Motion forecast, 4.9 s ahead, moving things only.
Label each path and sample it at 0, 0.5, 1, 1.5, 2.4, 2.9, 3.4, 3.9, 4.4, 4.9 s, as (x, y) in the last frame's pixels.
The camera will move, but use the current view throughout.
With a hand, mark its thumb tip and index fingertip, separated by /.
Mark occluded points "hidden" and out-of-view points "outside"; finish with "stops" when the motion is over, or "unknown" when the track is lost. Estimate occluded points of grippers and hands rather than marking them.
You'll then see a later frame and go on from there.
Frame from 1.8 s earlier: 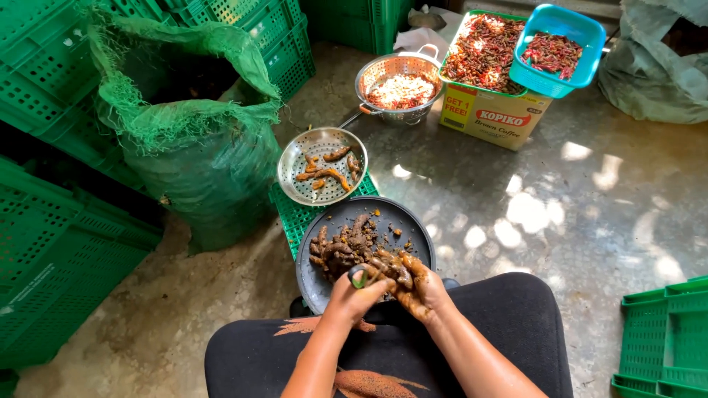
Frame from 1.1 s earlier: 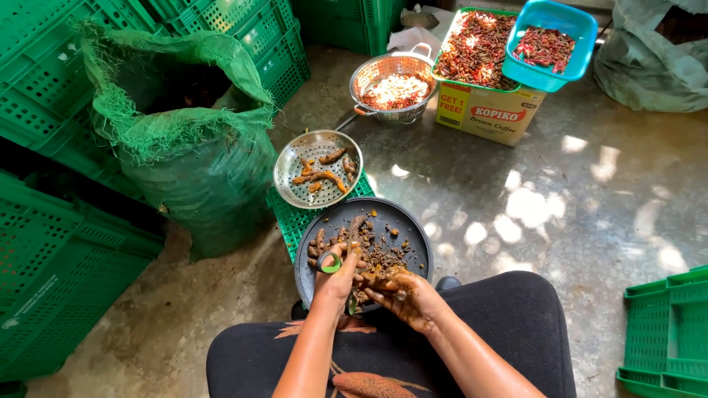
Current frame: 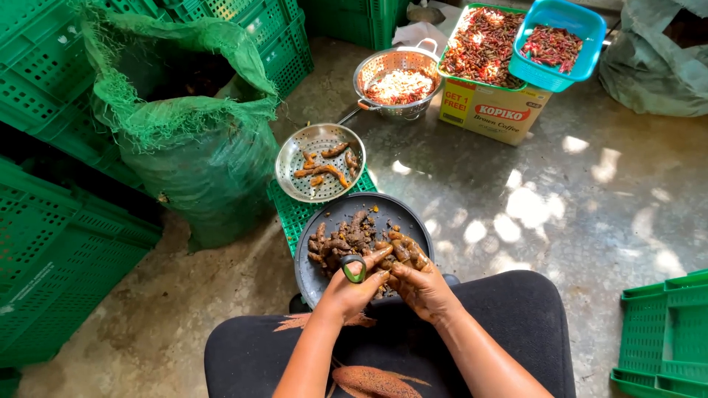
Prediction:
green and black handled scissors: (360, 274) (360, 272) (363, 275) (365, 277) (374, 268) (355, 266) (352, 266) (364, 265) (354, 271) (364, 258)
knobby turmeric root cluster: (403, 254) (409, 255) (411, 256) (415, 254) (400, 260) (400, 266) (398, 263) (405, 263) (404, 267) (400, 271)
left hand: (392, 270)/(389, 252) (400, 269)/(396, 250) (397, 267)/(399, 251) (399, 269)/(402, 257) (407, 265)/(399, 237) (396, 254)/(397, 248) (390, 249)/(391, 237) (395, 263)/(392, 243) (383, 259)/(380, 243) (385, 253)/(388, 248)
right hand: (389, 265)/(391, 236) (392, 266)/(397, 232) (394, 260)/(398, 242) (398, 258)/(406, 242) (417, 238)/(392, 239) (413, 248)/(402, 245) (416, 247)/(404, 248) (419, 246)/(403, 245) (413, 247)/(403, 245) (404, 251)/(393, 248)

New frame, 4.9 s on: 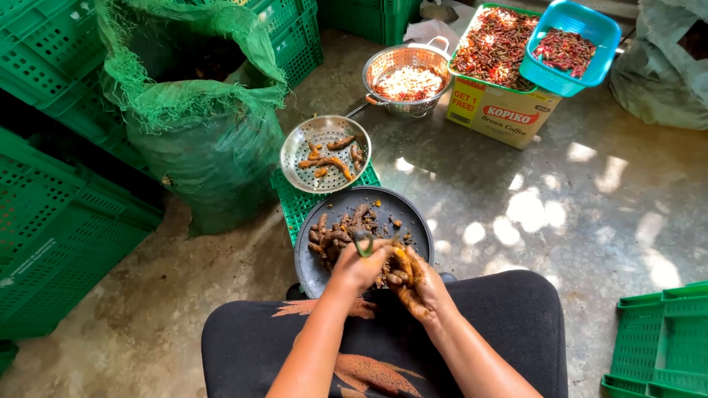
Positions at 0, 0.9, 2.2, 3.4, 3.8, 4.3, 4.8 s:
green and black handled scissors: (365, 251) (382, 261) (362, 251) (352, 268) (358, 269) (351, 268) (349, 264)
knobby turmeric root cluster: (400, 266) (407, 269) (403, 268) (401, 272) (405, 280) (402, 268) (403, 282)
left hand: (386, 247)/(390, 243) (386, 261)/(390, 247) (377, 251)/(384, 241) (377, 256)/(376, 250) (404, 268)/(403, 256) (381, 252)/(384, 245) (372, 256)/(380, 249)
right hand: (406, 247)/(395, 244) (410, 248)/(405, 253) (428, 240)/(406, 261) (425, 238)/(398, 256) (405, 248)/(402, 271) (422, 235)/(403, 261) (402, 248)/(403, 277)

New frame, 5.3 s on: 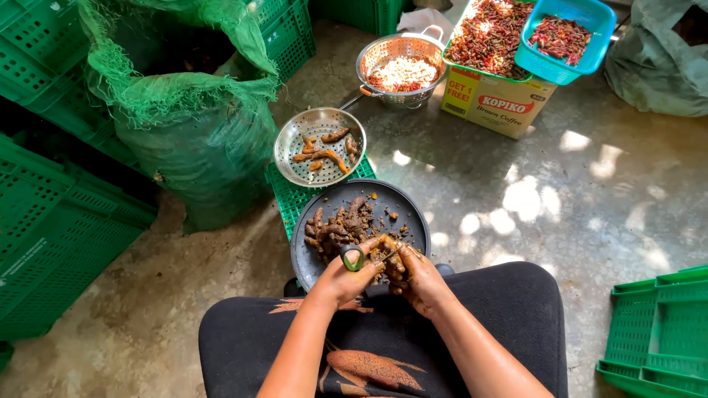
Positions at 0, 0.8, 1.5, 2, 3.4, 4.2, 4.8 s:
green and black handled scissors: (361, 262) (362, 261) (357, 275) (351, 257) (364, 255) (343, 252) (347, 267)
knobby turmeric root cluster: (395, 264) (395, 261) (396, 252) (403, 259) (403, 246) (396, 247) (405, 237)
left hand: (390, 261)/(388, 240) (380, 256)/(375, 234) (381, 264)/(386, 242) (378, 242)/(379, 232) (381, 251)/(388, 231) (365, 243)/(370, 233) (375, 246)/(380, 232)
right hand: (398, 245)/(393, 257) (402, 240)/(404, 261) (404, 241)/(396, 244) (409, 235)/(390, 237) (403, 244)/(400, 236) (398, 255)/(396, 237) (403, 250)/(404, 236)

